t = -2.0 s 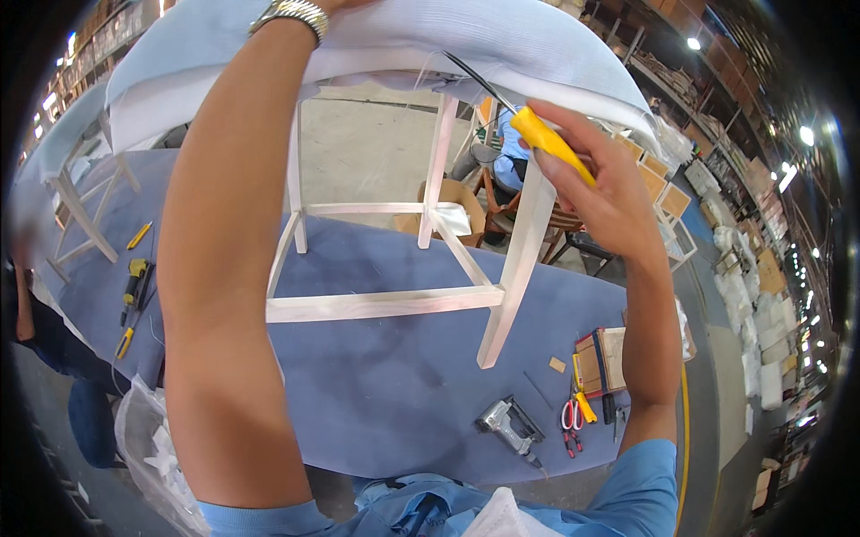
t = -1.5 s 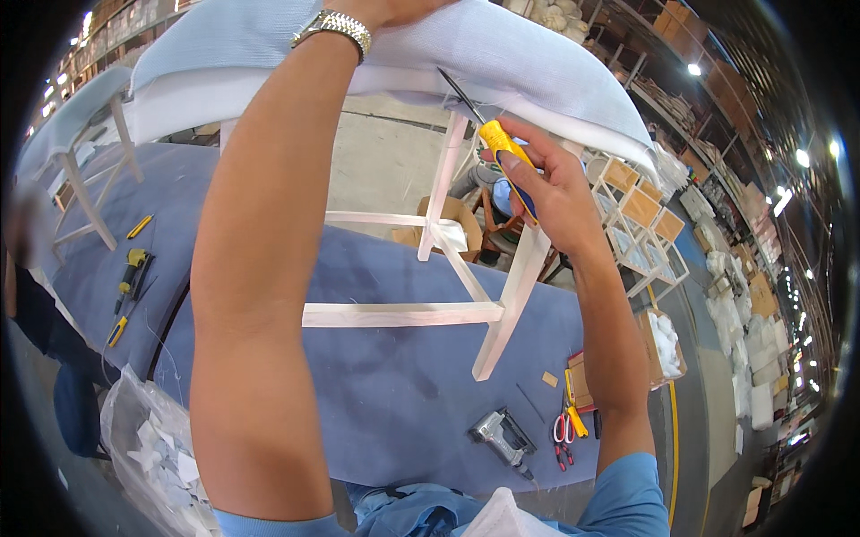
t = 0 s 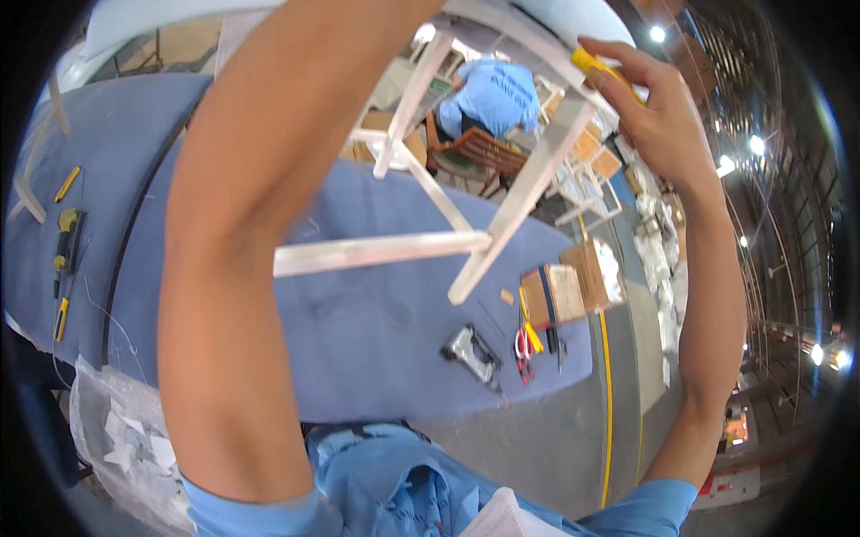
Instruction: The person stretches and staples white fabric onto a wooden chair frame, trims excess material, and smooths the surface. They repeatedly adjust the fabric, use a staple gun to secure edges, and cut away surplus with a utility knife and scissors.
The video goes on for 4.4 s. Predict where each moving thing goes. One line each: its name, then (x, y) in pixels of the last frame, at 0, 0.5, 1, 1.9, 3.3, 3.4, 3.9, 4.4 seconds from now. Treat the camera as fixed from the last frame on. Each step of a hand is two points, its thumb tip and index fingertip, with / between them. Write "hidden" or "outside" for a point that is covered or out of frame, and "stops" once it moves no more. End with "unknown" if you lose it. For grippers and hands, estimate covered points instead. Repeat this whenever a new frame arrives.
white wooden chair with cane back: (430, 101) (403, 108) (422, 123) (410, 111) (503, 271) (500, 270) (510, 219) (397, 196)
pale blue-white woven seat fabric: (551, 16) outside (539, 39) (536, 7) (534, 136) (528, 162) (547, 148) (404, 104)
yellow and blue screwdriver: (591, 64) (607, 71) (601, 97) (604, 86) (479, 415) (496, 406) (522, 363) hidden
white foam padding sheet: outside (174, 9) (189, 27) (187, 23) (240, 427) (263, 433) (561, 237) hidden
left hand: outside (502, 3)/outside (500, 24)/outside (500, 16)/outside (494, 207)/(612, 164) (485, 198)/(592, 138) (451, 192)/(534, 134) (151, 224)/(165, 201)
right hand: (596, 84)/(580, 54) (614, 83)/(603, 57) (606, 114)/(601, 96) (612, 90)/(596, 89) (491, 432)/(484, 412) (497, 421)/(499, 402) (506, 323)/(511, 313) (499, 202)/(521, 186)

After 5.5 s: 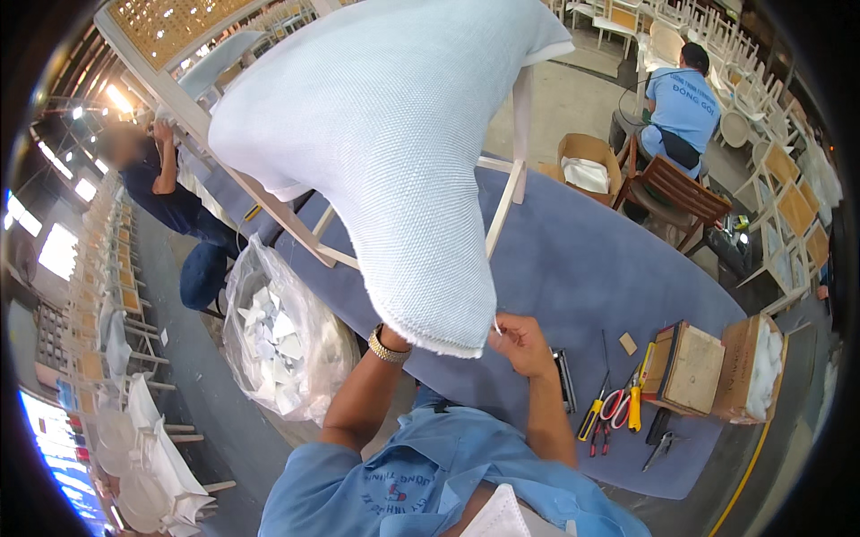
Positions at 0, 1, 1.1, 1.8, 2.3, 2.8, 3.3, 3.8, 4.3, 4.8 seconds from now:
white wooden chair with cane back: (363, 154) (428, 156) (430, 150) (410, 89) (397, 71) (406, 59) (391, 67) (370, 74) (362, 84) (368, 84)
pale blue-white woven seat fabric: (383, 121) (396, 117) (399, 111) (425, 6) outside outside outside outside (375, 6) (384, 6)
yellow and blue screwdriver: (594, 409) (594, 409) (594, 409) (596, 396) (550, 127) (410, 8) (398, 3) (361, 8) (351, 11) (378, 22)
white foam padding sheet: hidden hidden hidden (523, 105) (544, 38) outside (384, 31) (474, 47) (444, 51) (464, 101)
left hand: (459, 291)/(455, 261) (309, 153)/(263, 104) (309, 146)/(261, 99) (333, 50)/outside outside outside outside outside (373, 31)/outside (377, 29)/outside
right hand: (487, 335)/(476, 330) (499, 366)/(506, 361) (519, 370)/(528, 364) (586, 408)/(597, 411) (569, 158)/(602, 103) (423, 18)/outside (411, 14)/outside (357, 15)/(360, 3) (338, 10)/outside (372, 30)/(381, 9)

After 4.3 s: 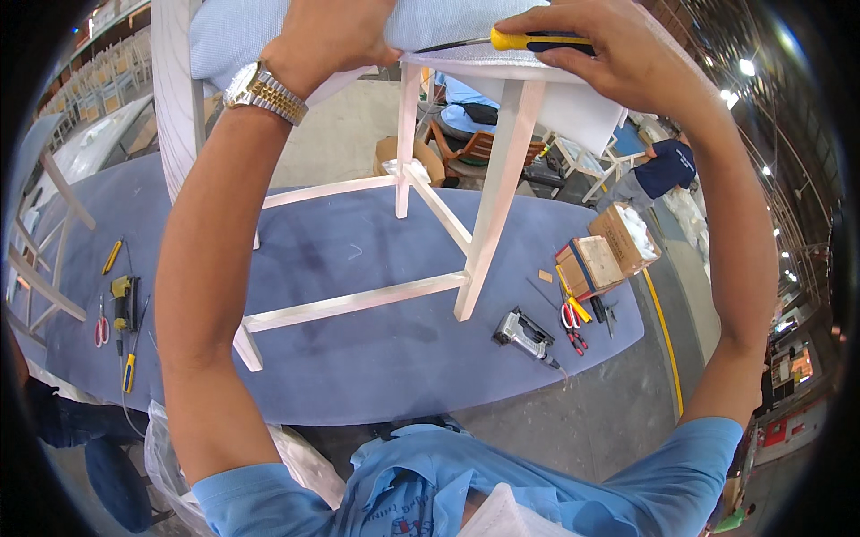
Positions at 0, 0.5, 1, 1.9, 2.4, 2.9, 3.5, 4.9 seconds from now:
white wooden chair with cane back: (370, 121) (374, 121) (370, 125) (375, 130) (371, 155) (335, 175) (445, 197) (483, 187)
pale blue-white woven seat fabric: (423, 21) (425, 24) (427, 25) (412, 38) (417, 69) (345, 31) (487, 168) (520, 71)
yellow and blue screwdriver: (511, 40) (493, 55) (480, 91) (502, 57) (487, 157) (600, 331) (553, 303) (553, 303)
white foam padding sheet: (578, 114) (585, 153) (581, 93) (572, 135) hidden hidden hidden (591, 196)
left hand: (391, 49)/outside (391, 47)/outside (386, 39)/outside (393, 55)/outside (401, 76)/outside (289, 83)/(310, 40) (560, 270)/(575, 138) (583, 196)/(596, 149)
right hand: (557, 52)/(520, 26) (528, 73)/(517, 48) (493, 125)/(491, 82) (546, 70)/(530, 52) (525, 161)/(498, 134) (595, 337)/(592, 327) (571, 309)/(575, 303) (586, 324)/(581, 316)

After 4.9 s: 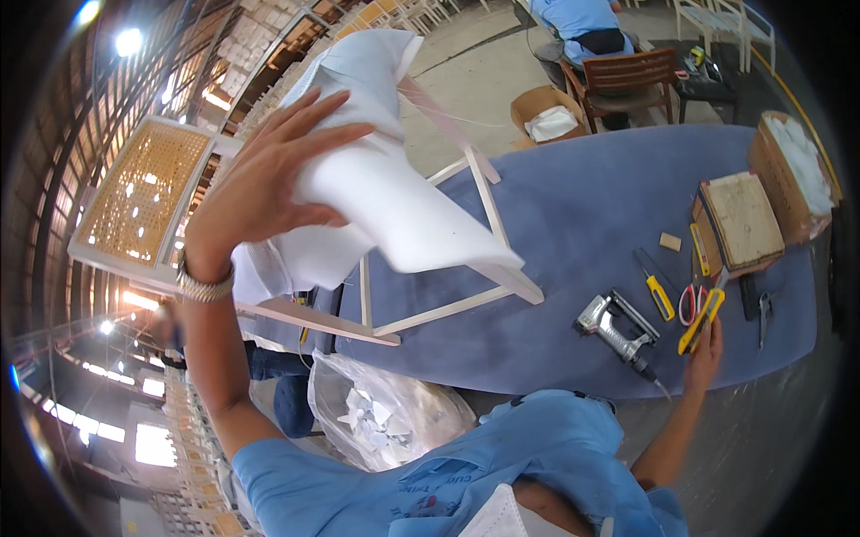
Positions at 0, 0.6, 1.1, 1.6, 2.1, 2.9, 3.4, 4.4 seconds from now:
pale blue-white woven seat fabric: (336, 87) (275, 228) (293, 227) (285, 234) (321, 94) (321, 94) (321, 94) (261, 180)
yellow utility knife: (703, 317) (470, 238) (465, 180) (516, 233) (637, 239) (424, 190) (416, 190) (664, 265)
white foam padding sheet: (376, 201) (350, 196) (360, 192) (369, 208) (372, 199) (356, 198) (351, 196) (364, 212)
small white foam offcut: hidden hidden hidden hidden hidden (398, 252) (403, 251) (555, 366)
left hand: (338, 221)/(360, 139) (413, 171)/(401, 142) (455, 160)/(433, 130) (470, 129)/(446, 121) (316, 204)/(329, 156) (338, 218)/(311, 253) (345, 217)/(329, 243) (550, 361)/(545, 356)
right hand: (708, 325)/(709, 310) (470, 271)/(471, 235) (453, 218)/(453, 191) (509, 263)/(514, 240) (632, 248)/(633, 234) (453, 198)/(427, 174) (454, 196)/(427, 176) (324, 36)/(353, 73)

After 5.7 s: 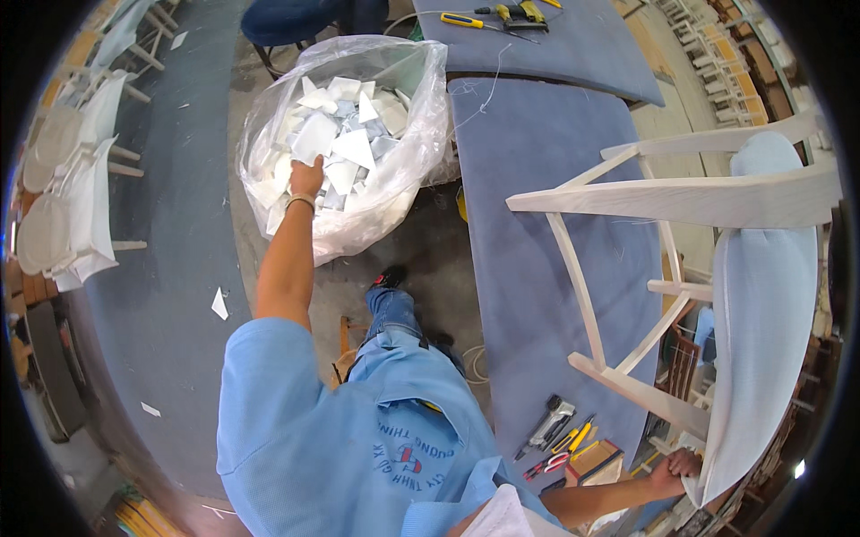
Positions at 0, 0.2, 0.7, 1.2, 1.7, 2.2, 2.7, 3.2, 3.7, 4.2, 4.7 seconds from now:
white wooden chair with cane back: (712, 282) (710, 285) (713, 348) (746, 364) (750, 392) (753, 390) (753, 388) (742, 396) (746, 406) (733, 404) (720, 307)
pale blue-white woven seat fabric: (766, 315) (765, 317) (732, 351) (752, 438) (740, 459) (762, 416) (761, 410) (750, 434) (763, 434) (757, 446) (755, 418)
small white foam offcut: (313, 138) (353, 143) hidden hidden hidden hidden hidden hidden hidden hidden hidden
left hand: (319, 157)/(296, 163) (395, 184)/(375, 170) (719, 268)/(758, 217) (810, 338)/(819, 291) (743, 476)/(772, 436) (726, 476)/(764, 460) (729, 477)/(765, 462) (726, 469)/(761, 458) (730, 466)/(768, 440) (727, 470)/(766, 444) (806, 322)/(818, 291)
right hand: (700, 472)/(688, 475) (693, 469)/(679, 475) (650, 514)/(634, 505) (663, 492)/(657, 475) (635, 466)/(677, 464) (673, 453)/(678, 475) (661, 501)/(660, 503) (682, 456)/(693, 453) (666, 438)/(691, 432) (684, 466)/(704, 443) (669, 452)/(693, 428)

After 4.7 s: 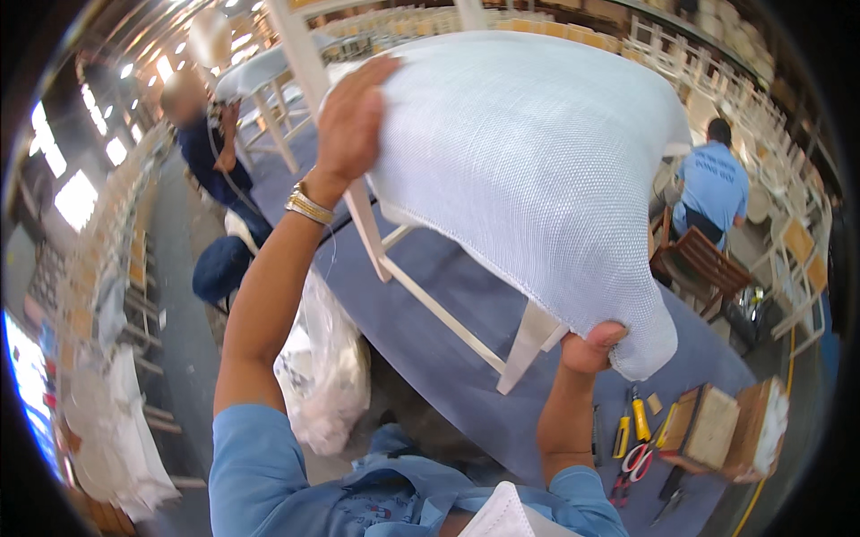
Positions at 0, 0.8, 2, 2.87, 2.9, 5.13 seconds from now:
white wooden chair with cane back: (484, 188) (483, 156) (487, 197) (456, 228) (457, 230) hidden
pale blue-white woven seat fabric: (517, 161) (496, 149) (471, 195) (452, 244) (453, 246) hidden
left hand: (382, 93)/(397, 66) (427, 71)/(467, 55) (367, 182)/(446, 107) (381, 186)/(480, 131) (385, 184)/(483, 130) unknown
right hand: (606, 333)/(636, 280) (412, 315)/(445, 269) (367, 302)/(397, 263) (355, 322)/(372, 295) (352, 326)/(368, 300) (343, 387)/(349, 370)

